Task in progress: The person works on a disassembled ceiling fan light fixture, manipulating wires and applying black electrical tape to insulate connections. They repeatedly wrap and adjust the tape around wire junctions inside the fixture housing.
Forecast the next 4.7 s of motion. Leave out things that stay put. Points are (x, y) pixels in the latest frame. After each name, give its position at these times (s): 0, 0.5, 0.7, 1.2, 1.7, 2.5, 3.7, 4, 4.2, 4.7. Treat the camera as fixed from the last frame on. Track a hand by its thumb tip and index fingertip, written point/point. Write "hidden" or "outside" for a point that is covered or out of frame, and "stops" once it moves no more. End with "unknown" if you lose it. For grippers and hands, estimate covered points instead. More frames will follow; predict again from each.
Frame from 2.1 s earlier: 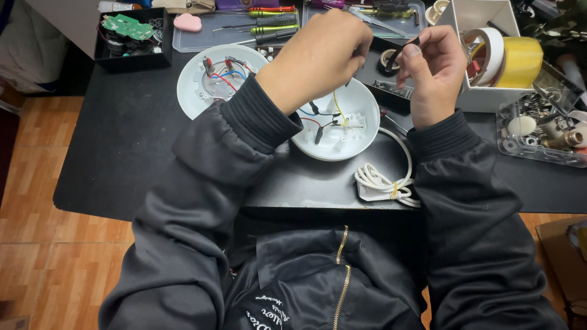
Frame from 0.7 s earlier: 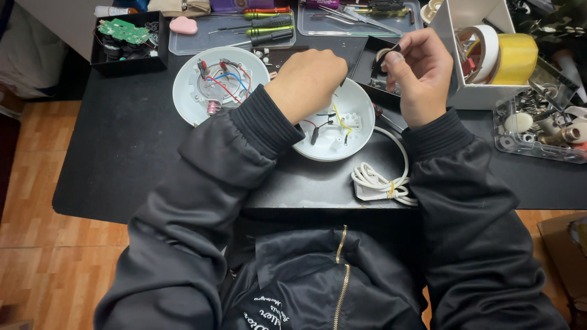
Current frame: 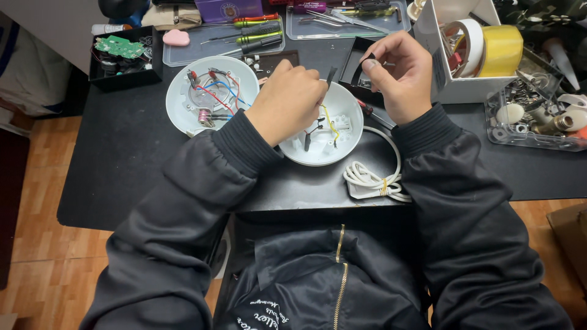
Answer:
black electrical tape strip: (330, 76) (347, 69) stops
black electrical tape strip: (369, 58) (367, 59) (365, 62) (350, 83) (345, 89) (334, 106) (347, 87) (350, 80) (360, 70) (361, 71)
white bowl-shaped housing with yellow wire: (318, 124) (318, 124) (318, 124) (318, 124) (318, 124) (317, 121) (329, 110) stops
yellow wire: (330, 124) (330, 124) (330, 124) (331, 134) (330, 129) (329, 125) (341, 117) stops
left hand: (308, 96)/(311, 104) (308, 106)/(319, 111) (319, 108)/(324, 114) (316, 133)/(323, 134) (310, 134)/(312, 136) (314, 131)/(314, 123) (320, 109)/(326, 113) (325, 111)/(328, 113) stops
right hand: (364, 60)/(377, 59) (362, 61)/(374, 62) (362, 64)/(373, 63) (358, 69)/(368, 68) (350, 76)/(362, 72) (335, 99)/(341, 96) (347, 76)/(358, 69) (349, 73)/(361, 60) (360, 68)/(372, 54) (361, 76)/(365, 57)

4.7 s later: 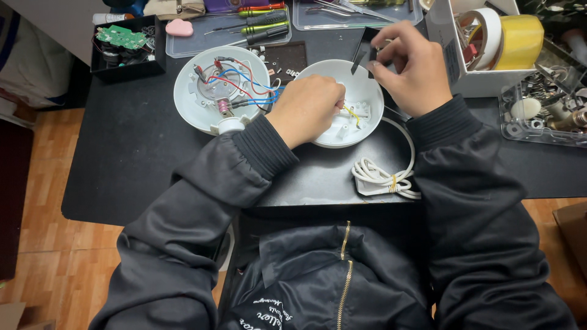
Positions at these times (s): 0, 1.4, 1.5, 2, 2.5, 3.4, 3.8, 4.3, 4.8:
yellow wire: (351, 112) (351, 111) (350, 111) (350, 111) (351, 111) (348, 110) (344, 107) (338, 102) (340, 100)
left hand: (333, 105)/(335, 109) (332, 105)/(336, 108) (332, 105)/(335, 108) (332, 105)/(335, 108) (331, 105)/(335, 108) (336, 104)/(332, 104) (334, 101)/(331, 107) (324, 104)/(334, 93) (322, 103)/(332, 92)
right hand: (373, 67)/(378, 48) (373, 71)/(374, 43) (373, 71)/(374, 43) (374, 77)/(376, 41) (370, 75)/(381, 52) (354, 107)/(349, 107) (353, 105)/(348, 110) (350, 101)/(356, 107) (351, 101)/(349, 103)

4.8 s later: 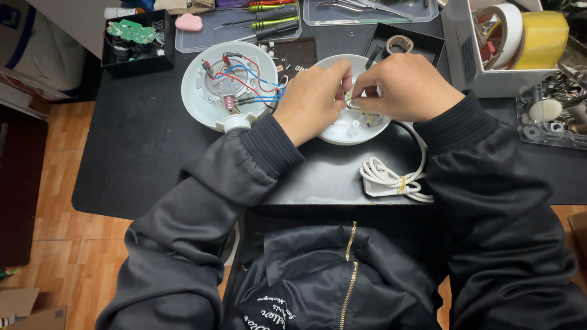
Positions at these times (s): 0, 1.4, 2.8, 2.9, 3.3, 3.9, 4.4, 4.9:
yellow wire: (350, 97) (361, 106) (364, 109) stops
left hand: (332, 100)/(343, 89) (347, 99)/(350, 102) (347, 95)/(346, 109) (348, 96)/(348, 107) (352, 101)/(350, 103) (356, 100)/(352, 102) (354, 102)/(349, 106) (348, 103)/(348, 108)
right hand: (362, 99)/(359, 101) (368, 96)/(370, 101) (363, 89)/(377, 94) (367, 92)/(371, 94) (365, 94)/(367, 97) (369, 94)/(370, 95) (369, 99)/(362, 97) (373, 94)/(360, 101)

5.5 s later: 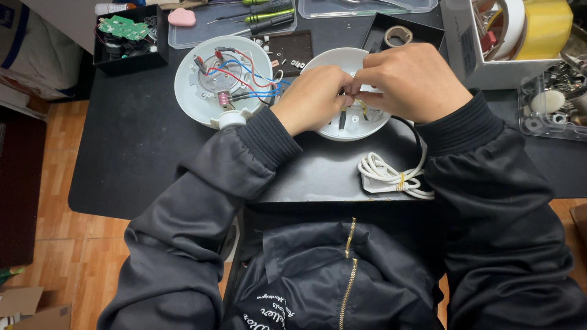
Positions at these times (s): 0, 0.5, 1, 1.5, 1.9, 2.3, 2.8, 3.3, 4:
right hand: (361, 89)/(361, 92) (364, 93)/(368, 96) (362, 93)/(366, 95) (373, 88)/(361, 94) (367, 91)/(358, 95) (363, 91)/(361, 97) stops

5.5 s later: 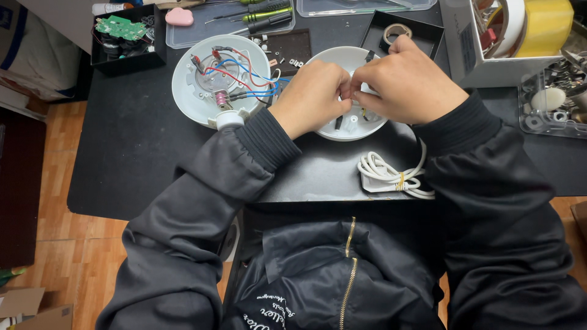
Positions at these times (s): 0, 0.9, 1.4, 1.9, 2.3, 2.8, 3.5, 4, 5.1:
right hand: (360, 90)/(362, 96) (357, 90)/(368, 91) (367, 83)/(359, 94) (354, 93)/(362, 94) (353, 86)/(358, 96) (357, 87)/(377, 96) (368, 80)/(365, 93) (358, 84)/(361, 91) (363, 86)/(359, 88)

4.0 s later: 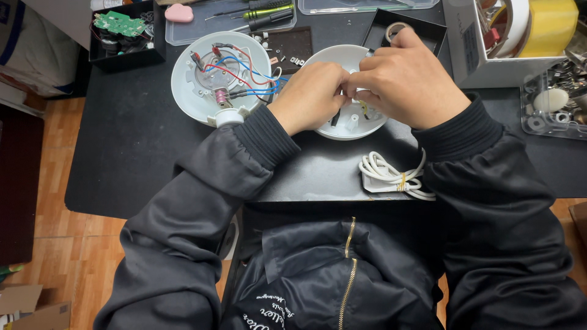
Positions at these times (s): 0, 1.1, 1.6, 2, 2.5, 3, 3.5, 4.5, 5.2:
right hand: (360, 83)/(363, 90) (365, 86)/(360, 88) (364, 82)/(371, 87) (365, 82)/(371, 89) (373, 84)/(361, 96) (368, 86)/(359, 94) (365, 85)/(357, 88) (363, 83)/(361, 85) (361, 89)/(365, 88)

